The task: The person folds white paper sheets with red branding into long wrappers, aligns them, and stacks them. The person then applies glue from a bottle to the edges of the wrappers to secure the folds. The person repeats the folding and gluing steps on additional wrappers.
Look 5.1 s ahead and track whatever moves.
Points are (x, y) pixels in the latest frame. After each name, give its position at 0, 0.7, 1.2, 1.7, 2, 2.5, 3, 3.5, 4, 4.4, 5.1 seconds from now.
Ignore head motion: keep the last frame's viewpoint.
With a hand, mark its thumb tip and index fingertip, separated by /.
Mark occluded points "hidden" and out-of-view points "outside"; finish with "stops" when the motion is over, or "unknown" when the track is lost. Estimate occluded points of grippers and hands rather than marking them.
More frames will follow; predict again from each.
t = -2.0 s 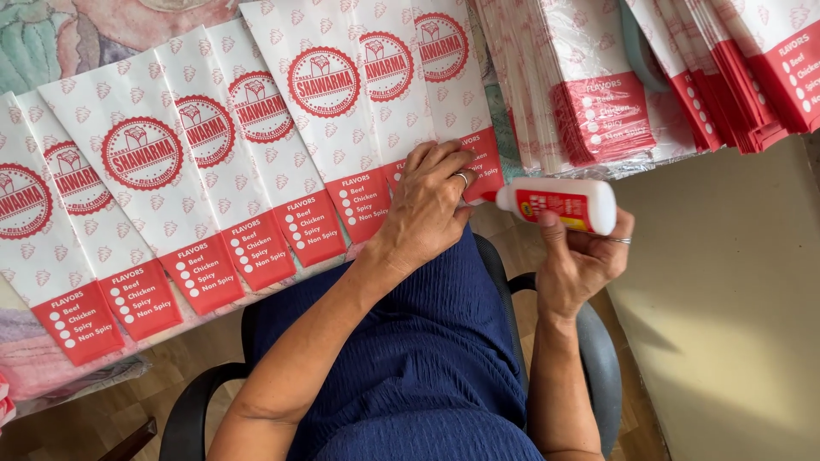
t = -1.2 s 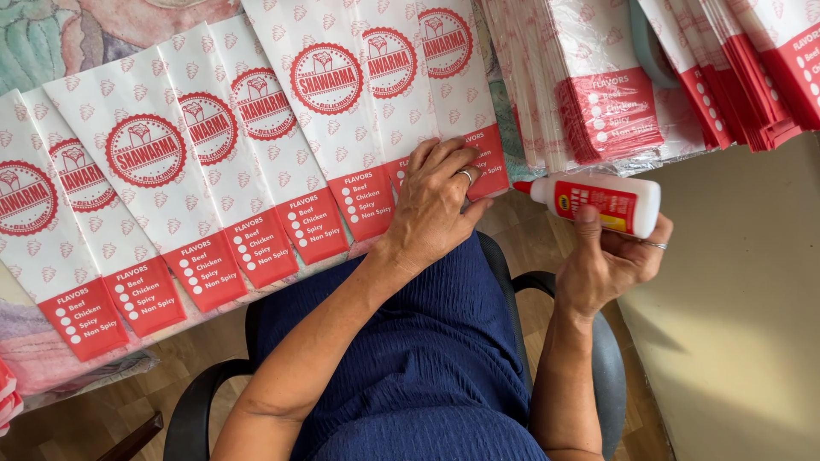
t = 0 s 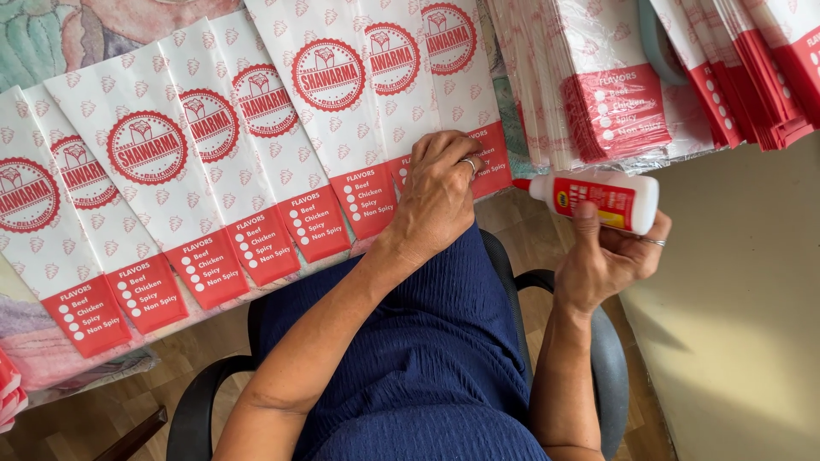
white glue bottle with red label: (594, 200) (529, 216) (516, 216) (535, 214) (504, 216) (519, 213) (533, 220) (461, 224) (468, 215) (449, 224) (420, 234)
left hand: (463, 172)/(480, 171) (428, 224)/(430, 200) (423, 233)/(429, 200) (431, 218)/(429, 200) (420, 206)/(430, 200) (404, 198)/(427, 202) (395, 195)/(413, 191) (369, 232)/(366, 222) (369, 233)/(362, 221) (370, 246)/(362, 221) (368, 249)/(361, 218)
right hand: (587, 204)/(622, 209) (519, 223)/(563, 214) (505, 228)/(546, 212) (527, 223)/(570, 212) (495, 224)/(535, 210) (514, 219)/(553, 210) (522, 227)/(562, 230) (456, 231)/(497, 211) (469, 226)/(505, 205) (444, 234)/(480, 210) (416, 246)/(451, 221)

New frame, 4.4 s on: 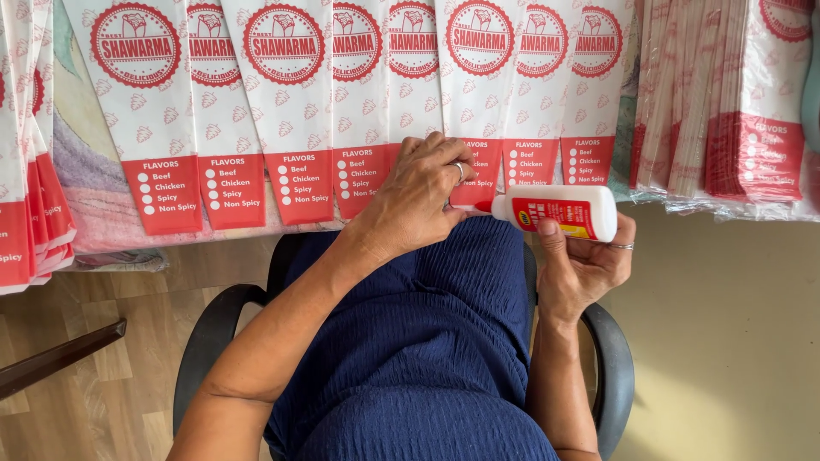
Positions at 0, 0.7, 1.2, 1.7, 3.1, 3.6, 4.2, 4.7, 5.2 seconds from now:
white glue bottle with red label: (555, 211) (525, 213) (551, 215) (566, 213) (518, 210) (520, 213) (484, 210) (495, 210) (517, 214)
left hand: (462, 211)/(467, 184) (461, 214)/(469, 181) (463, 195)/(468, 182) (454, 181)/(470, 184) (411, 225)/(415, 191) (414, 212)/(414, 189) (404, 203)/(414, 189) (391, 193)/(415, 188) (372, 182)/(368, 180)
right hand: (548, 219)/(592, 207) (518, 223)/(561, 209) (541, 222)/(584, 212) (560, 219)/(599, 213) (509, 223)/(548, 206) (514, 222)/(554, 207) (476, 221)/(516, 203) (489, 220)/(528, 204) (508, 224)/(553, 223)

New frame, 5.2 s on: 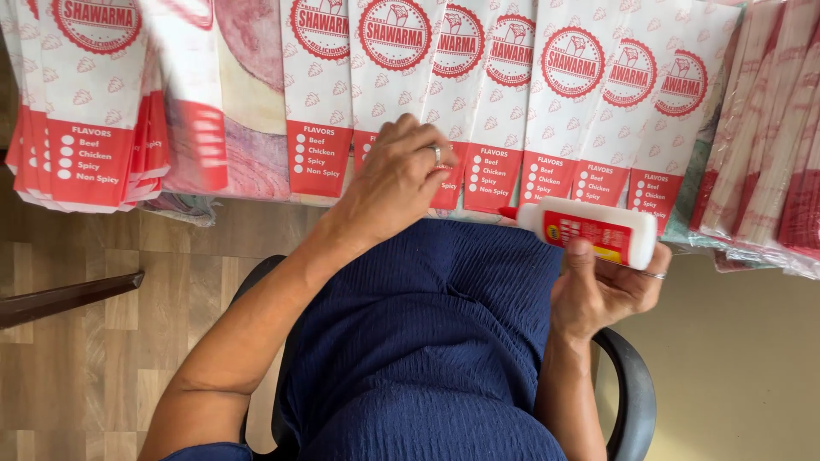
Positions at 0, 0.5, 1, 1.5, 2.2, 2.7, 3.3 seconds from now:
white glue bottle with red label: (587, 230) (497, 208) (509, 209) (539, 214) (519, 210) (558, 216) (485, 196)
left hand: (449, 175)/(447, 173) (421, 211)/(429, 184) (419, 215)/(431, 181) (427, 200)/(429, 181) (408, 183)/(429, 183) (405, 168)/(434, 168) (381, 183)/(380, 168)
right hand: (577, 238)/(621, 245) (491, 227)/(532, 205) (501, 226)/(543, 206) (532, 227)/(575, 212) (512, 224)/(553, 207) (552, 226)/(597, 233) (480, 209)/(522, 188)

